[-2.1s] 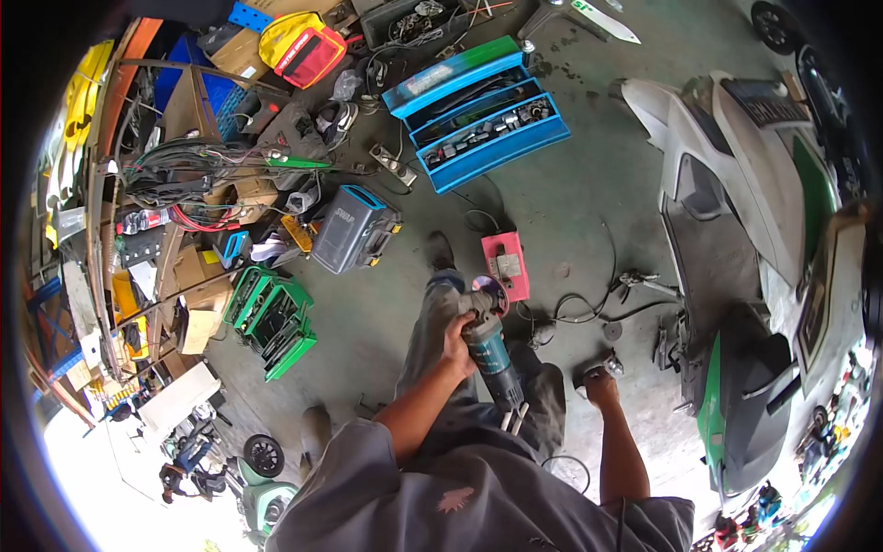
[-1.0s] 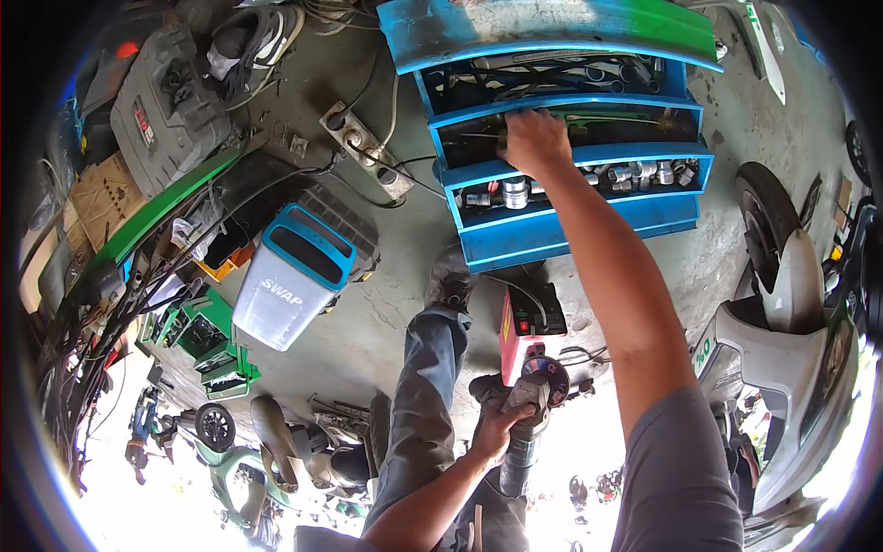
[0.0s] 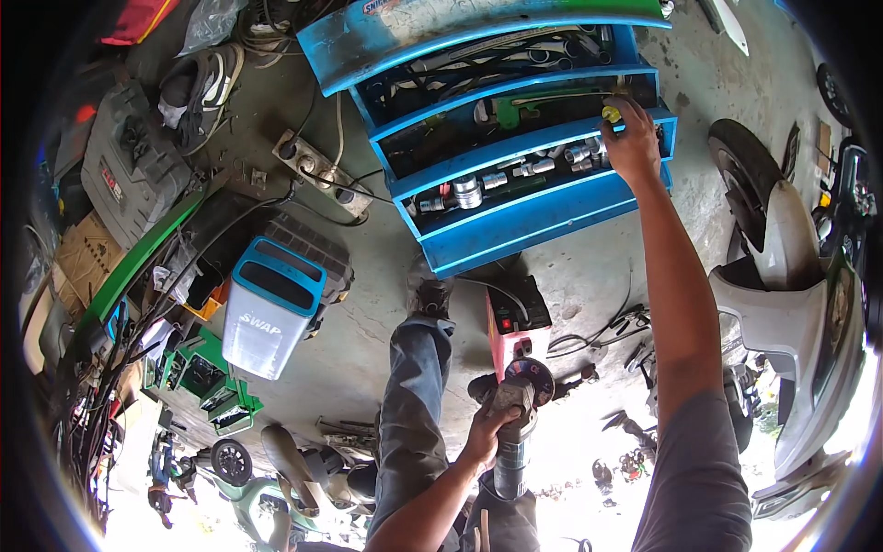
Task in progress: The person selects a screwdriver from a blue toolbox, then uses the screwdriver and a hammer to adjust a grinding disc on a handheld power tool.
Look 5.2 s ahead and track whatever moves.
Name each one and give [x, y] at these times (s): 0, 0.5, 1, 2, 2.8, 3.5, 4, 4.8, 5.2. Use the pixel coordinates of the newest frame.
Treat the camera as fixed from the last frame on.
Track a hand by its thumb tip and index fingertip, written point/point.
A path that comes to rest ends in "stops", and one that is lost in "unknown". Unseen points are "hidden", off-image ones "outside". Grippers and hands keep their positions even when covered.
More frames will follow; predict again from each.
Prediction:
blue cantilever toolbox: [508, 124] [508, 124] [508, 124] [501, 94] [508, 102] stops
right hand: [607, 123]/[609, 99] [604, 121]/[606, 98] [517, 69]/[520, 61] [516, 19]/[518, 16] outside [529, 82]/[531, 85] [455, 143]/[468, 125] [556, 134]/[581, 116] [578, 309]/[584, 289]

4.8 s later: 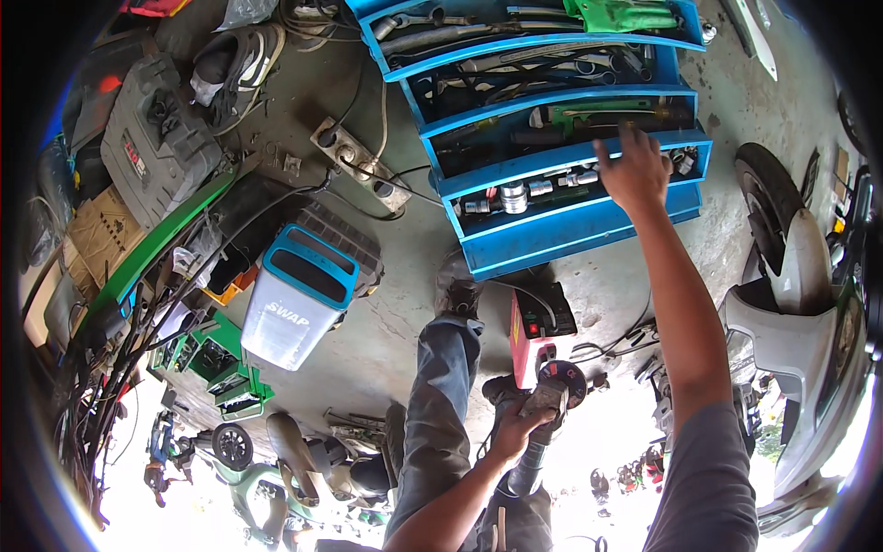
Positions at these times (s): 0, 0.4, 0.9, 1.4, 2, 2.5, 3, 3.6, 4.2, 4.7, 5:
teal angle grinder with flap disc: [538, 425] [531, 426] [527, 430] [522, 424] [521, 428] [506, 424] [538, 447] outside [612, 478] [638, 501] [638, 501]
green pipe wrench: [586, 113] [586, 113] [586, 113] [565, 126] [493, 155] [523, 126] hidden hidden hidden hidden hidden
left hand: [549, 411]/[551, 399] [548, 414]/[548, 399] [547, 418]/[547, 403] [537, 411]/[538, 398] [538, 412]/[539, 401] [510, 403]/[503, 387] [516, 443]/[511, 421] [532, 489]/[524, 481] [561, 391]/[555, 383] [565, 438]/[565, 426] [637, 499]/[640, 495]
right hand: [598, 146]/[621, 130] [603, 318]/[610, 299] [620, 122]/[622, 105] [594, 124]/[589, 106] [508, 165]/[505, 152] [552, 359]/[554, 346] [490, 461]/[494, 440] [520, 523]/[532, 503] [493, 509]/[490, 504] [507, 516]/[505, 511] [529, 518]/[527, 514]

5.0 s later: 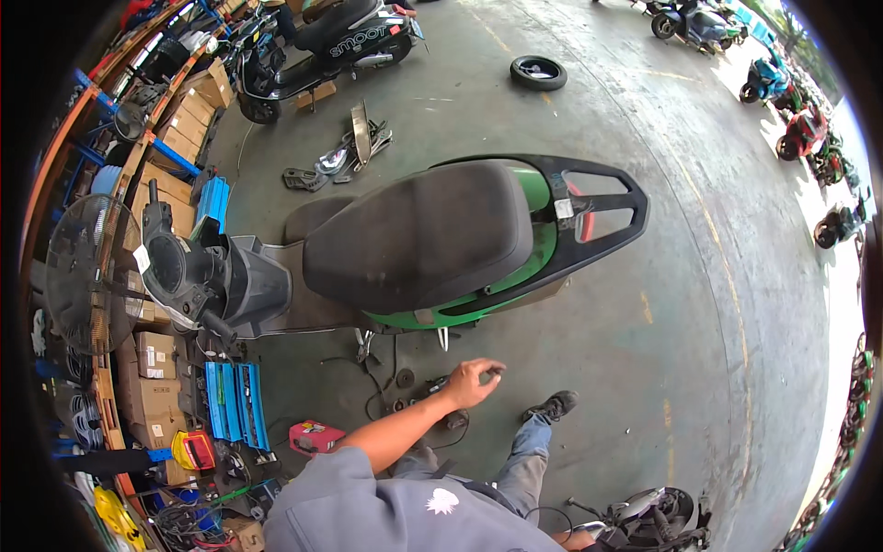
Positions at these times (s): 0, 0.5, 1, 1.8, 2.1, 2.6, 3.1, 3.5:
hammer with dark handle: hidden hidden hidden hidden hidden [346, 150] [347, 151] [345, 119]
left hand: [495, 378]/[498, 368] [497, 216]/[479, 209] [481, 239]/[462, 245] [479, 254]/[474, 299] [482, 170]/[486, 185] [501, 84]/[507, 93] [469, 74]/[478, 82] [478, 65]/[485, 71]
right hand: [580, 529]/[579, 526] [753, 289]/[752, 285] [723, 230]/[723, 235] [462, 47]/[460, 49] [477, 69]/[478, 73] [386, 121]/[386, 121] [361, 146]/[358, 148] [352, 128]/[347, 128]

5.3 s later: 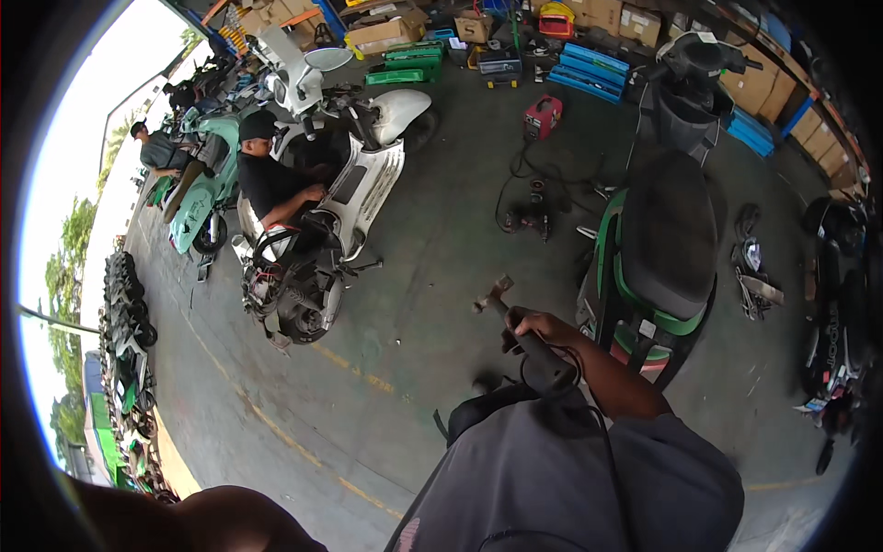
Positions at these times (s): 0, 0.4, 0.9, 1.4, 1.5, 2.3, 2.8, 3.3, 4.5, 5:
hammer with dark handle: [516, 323] [559, 303] [535, 321] [505, 297] [505, 290] [532, 291] [532, 291] hidden hidden hidden
right hand: [516, 328]/[505, 328] [541, 282]/[539, 286] [522, 314]/[520, 313] [498, 284]/[501, 290] [495, 280]/[500, 286] [442, 202]/[441, 205] [488, 182]/[490, 190] [555, 118]/[556, 122] [595, 77]/[594, 80] [579, 93]/[582, 97]

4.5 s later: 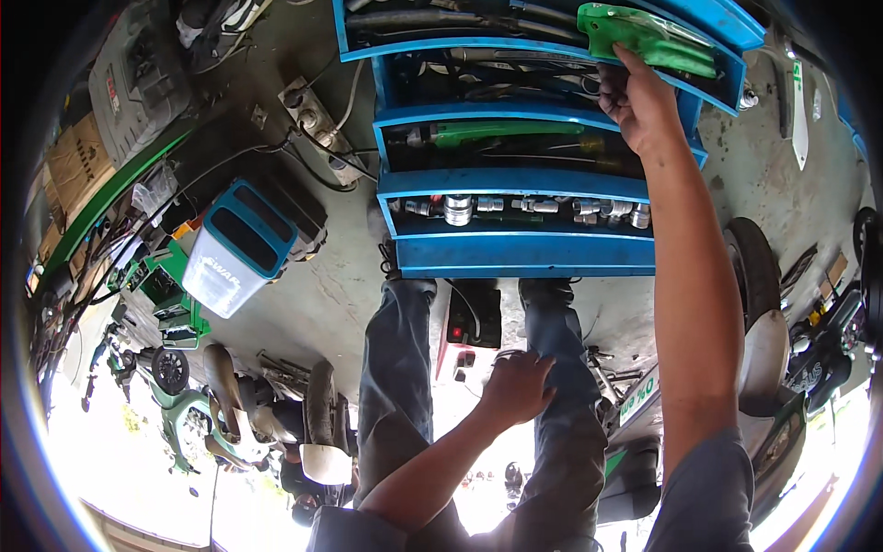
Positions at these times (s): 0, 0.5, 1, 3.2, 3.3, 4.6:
green plastic tool pouch: [646, 41] outside stops
left hand: [552, 390]/[548, 360] [551, 375]/[545, 344] [552, 373]/[547, 343] [561, 354]/[556, 324] [559, 355]/[556, 326] [347, 472]/[349, 451]
right hand: [613, 47]/[604, 61] [555, 227]/[564, 224] [534, 221]/[541, 224] [674, 9]/[668, 0] [666, 6]/[656, 0] outside

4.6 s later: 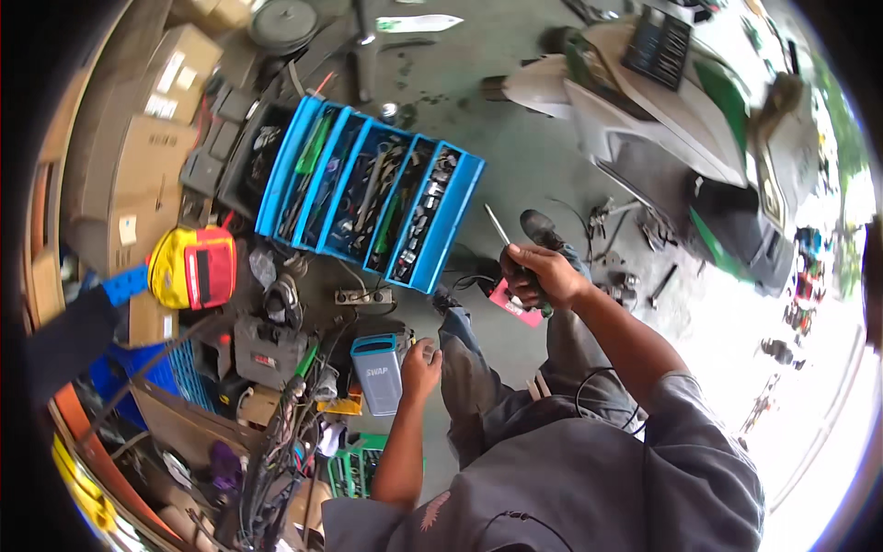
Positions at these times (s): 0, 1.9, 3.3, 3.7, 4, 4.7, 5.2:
teal angle grinder with flap disc: hidden [607, 289] [603, 283] [594, 281] [596, 284] [618, 277] [622, 277]
green-handled screwdriver: [509, 246] [640, 312] [651, 284] stops
left hand: [441, 352]/[433, 342] [584, 296]/[573, 286] [602, 271]/[599, 268] [601, 277]/[589, 265] [601, 277]/[590, 265] [623, 282]/[616, 259] [626, 285]/[621, 263]
right hand: [511, 247]/[512, 273] [637, 317]/[638, 315] [601, 292]/[603, 283] [592, 291]/[599, 277] [606, 279]/[614, 266] [634, 282]/[635, 275] [634, 285]/[636, 279]

